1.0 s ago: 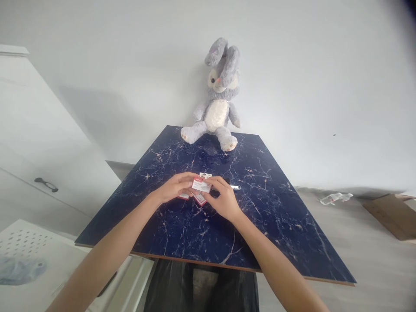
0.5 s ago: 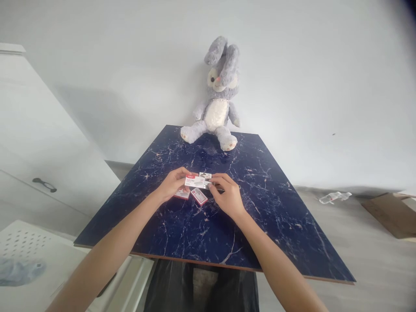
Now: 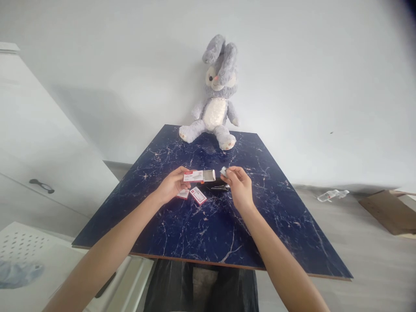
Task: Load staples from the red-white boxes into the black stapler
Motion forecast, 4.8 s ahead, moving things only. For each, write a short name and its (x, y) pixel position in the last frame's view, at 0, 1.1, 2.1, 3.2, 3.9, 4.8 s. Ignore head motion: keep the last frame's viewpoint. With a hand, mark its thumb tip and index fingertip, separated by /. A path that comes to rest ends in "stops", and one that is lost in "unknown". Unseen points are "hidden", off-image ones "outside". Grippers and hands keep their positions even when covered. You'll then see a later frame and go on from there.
black stapler with orange tip: (216, 186) hidden hidden hidden (217, 182) (209, 180)
red-white staple box: (194, 176) (203, 183) (202, 179) (202, 183) (216, 209) (216, 209)
strip of metal staples: (224, 172) (217, 177) hidden hidden (241, 178) (222, 184)
left hand: (189, 175)/(188, 174) (197, 181)/(198, 180) (196, 179)/(197, 178) (194, 179)/(200, 177) (205, 188)/(208, 180) (197, 183)/(199, 179)
right hand: (228, 170)/(227, 172) (216, 179)/(216, 177) (217, 177)/(215, 180) (216, 187)/(214, 185) (242, 172)/(240, 171) (224, 185)/(222, 183)

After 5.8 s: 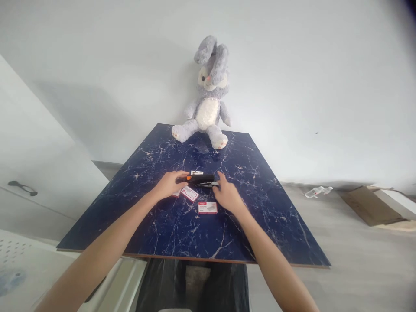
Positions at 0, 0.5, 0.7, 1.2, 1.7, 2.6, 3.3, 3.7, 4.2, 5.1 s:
black stapler with orange tip: (201, 179) (202, 178) (212, 182) (216, 185) (216, 185) (215, 186) (212, 185) (212, 186) (212, 184) (220, 179)
red-white staple box: (207, 207) (207, 207) (207, 207) (210, 210) (217, 214) (202, 197) (202, 197) (202, 197) (202, 197) (212, 192)
red-white staple box: (190, 193) (190, 193) (191, 193) (194, 194) (207, 194) (202, 202) (202, 202) (202, 202) (202, 202) (213, 196)
red-white staple box: (176, 193) (176, 193) (176, 193) (176, 193) (176, 193) (193, 180) (202, 191) (202, 190) (202, 190) (212, 185)
small white staple box: (197, 172) (197, 172) (197, 172) (197, 172) (197, 172) (197, 172) (197, 172) (197, 172) (197, 175) (211, 175)
left hand: (188, 184)/(191, 174) (192, 187)/(194, 177) (209, 199)/(208, 186) (195, 200)/(202, 190) (206, 204)/(211, 179) (197, 192)/(195, 183) (205, 205)/(202, 190) (204, 205)/(202, 190) (196, 176)/(197, 175) (210, 200)/(209, 166)
right hand: (217, 187)/(219, 171) (211, 189)/(217, 168) (220, 191)/(222, 187) (207, 213)/(213, 213) (216, 220)/(221, 217) (222, 180)/(222, 178) (215, 187)/(217, 192) (214, 188)/(216, 187) (214, 189)/(216, 185) (222, 184)/(222, 179)

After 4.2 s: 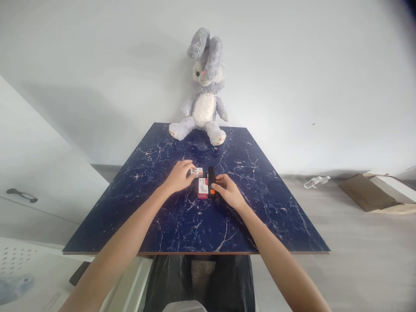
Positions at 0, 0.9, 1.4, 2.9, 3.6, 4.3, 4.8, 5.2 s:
black stapler with orange tip: (212, 180) (220, 175) (258, 160) (258, 162) (258, 162) (258, 162) (257, 160) (226, 160)
red-white staple box: (203, 196) (212, 189) (252, 168) (250, 168) (250, 168) (250, 168) (249, 170) (220, 171)
red-white staple box: (203, 198) (213, 192) (252, 172) (250, 172) (250, 172) (250, 172) (249, 173) (221, 174)
red-white staple box: (203, 186) (212, 182) (252, 164) (251, 164) (251, 164) (251, 164) (249, 165) (221, 166)
small white staple box: (197, 172) (211, 171) (248, 157) (244, 158) (244, 158) (244, 158) (244, 159) (216, 159)
left hand: (196, 173)/(197, 172) (210, 196)/(208, 162) (251, 175)/(246, 153) (187, 167)/(188, 163) stops
right hand: (214, 185)/(216, 181) (222, 180)/(222, 175) (264, 163)/(261, 161) (210, 169)/(210, 163) (210, 169)/(211, 163) (210, 169)/(210, 163) (254, 160)/(257, 160) (225, 161)/(226, 159)

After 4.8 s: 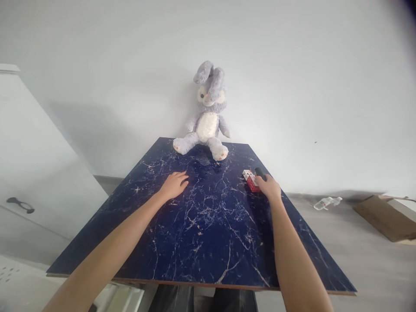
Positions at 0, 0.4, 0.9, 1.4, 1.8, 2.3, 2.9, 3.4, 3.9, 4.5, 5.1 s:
black stapler with orange tip: (261, 176) (228, 174) (178, 171) (172, 171) (174, 174) (172, 174) (173, 175) (167, 176) (167, 176) (167, 176) (172, 174)
red-white staple box: (254, 186) (223, 186) (168, 182) (164, 180) (160, 178) (156, 176) stops
red-white staple box: (254, 190) (224, 190) (168, 186) (164, 184) (161, 181) (157, 179) stops
red-white staple box: (254, 181) (224, 180) (167, 177) (157, 174) (157, 172) (153, 168) (156, 165) (161, 167) (164, 167) (156, 163) (151, 169)
small white staple box: (248, 174) (219, 173) (171, 170) (166, 167) stops
left hand: (188, 181)/(189, 177) (187, 180)/(189, 175) (167, 177)/(164, 168) (163, 179)/(158, 167) (161, 178)/(159, 174) (153, 171)/(152, 165) (154, 169)/(157, 162) (159, 169)/(161, 164) (161, 170)/(162, 163) (152, 166)/(153, 162) (163, 182)/(163, 170)
right hand: (258, 175)/(261, 176) (228, 176)/(229, 174) (172, 172)/(181, 167) (182, 172)/(176, 164) (189, 169)/(185, 169) (191, 173)/(182, 173) (189, 169)/(188, 167) (170, 156)/(173, 157) (171, 157)/(171, 162) (175, 161)/(174, 157) (187, 176)/(185, 167)

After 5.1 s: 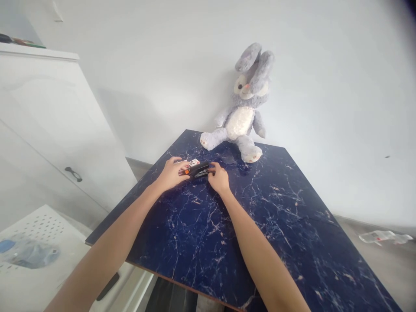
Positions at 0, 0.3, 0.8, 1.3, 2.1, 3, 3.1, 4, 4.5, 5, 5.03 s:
black stapler with orange tip: (198, 170) (199, 170) (197, 169) (197, 169) (197, 169) (197, 169) (197, 169) (197, 169) (197, 169) (223, 192) (226, 197)
red-white staple box: (182, 170) (182, 170) (182, 170) (182, 170) (194, 178) (195, 181) (195, 181) (195, 181) (195, 181) (213, 209) (215, 213)
red-white staple box: (183, 172) (183, 172) (183, 172) (183, 172) (183, 172) (183, 172) (183, 172) (183, 172) (192, 180) (203, 188) (204, 189)
red-white staple box: (178, 161) (177, 162) (181, 165) (175, 159) (177, 167) (177, 167) (177, 167) (177, 167) (190, 173) (204, 180) (205, 181)
small white staple box: (194, 162) (194, 162) (194, 162) (194, 162) (194, 162) (194, 162) (194, 162) (194, 162) (196, 162) (226, 185) (229, 189)
left hand: (189, 177)/(190, 164) (189, 174)/(190, 166) (182, 169)/(183, 162) (178, 164)/(176, 159) (187, 181)/(189, 176) (234, 190)/(235, 185) (234, 190)/(234, 185) (234, 189)/(236, 186) (185, 161)/(186, 159) (216, 181)/(223, 183) (219, 185)/(226, 186)
right hand: (213, 174)/(211, 164) (209, 178)/(210, 162) (215, 178)/(214, 168) (220, 194)/(217, 183) (219, 195)/(213, 187) (249, 193)/(254, 184) (249, 193)/(253, 184) (249, 193)/(253, 184) (249, 193)/(253, 185) (251, 196)/(251, 186) (251, 199)/(249, 188)

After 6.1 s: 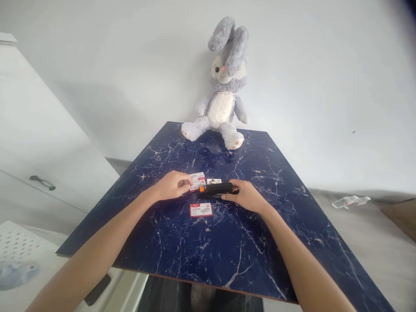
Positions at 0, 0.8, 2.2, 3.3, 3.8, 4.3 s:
red-white staple box: (201, 209) (201, 209) (208, 192) (201, 184) (197, 176) (200, 177)
left hand: (191, 186)/(192, 189) (200, 189)/(202, 188) (202, 191)/(206, 185) (196, 181)/(198, 178) (193, 174)/(194, 172) (194, 176)/(196, 173)
right hand: (224, 196)/(227, 192) (229, 196)/(230, 195) (212, 203)/(210, 186) (224, 188)/(223, 192) (250, 169)/(246, 174) (230, 178)/(229, 183)

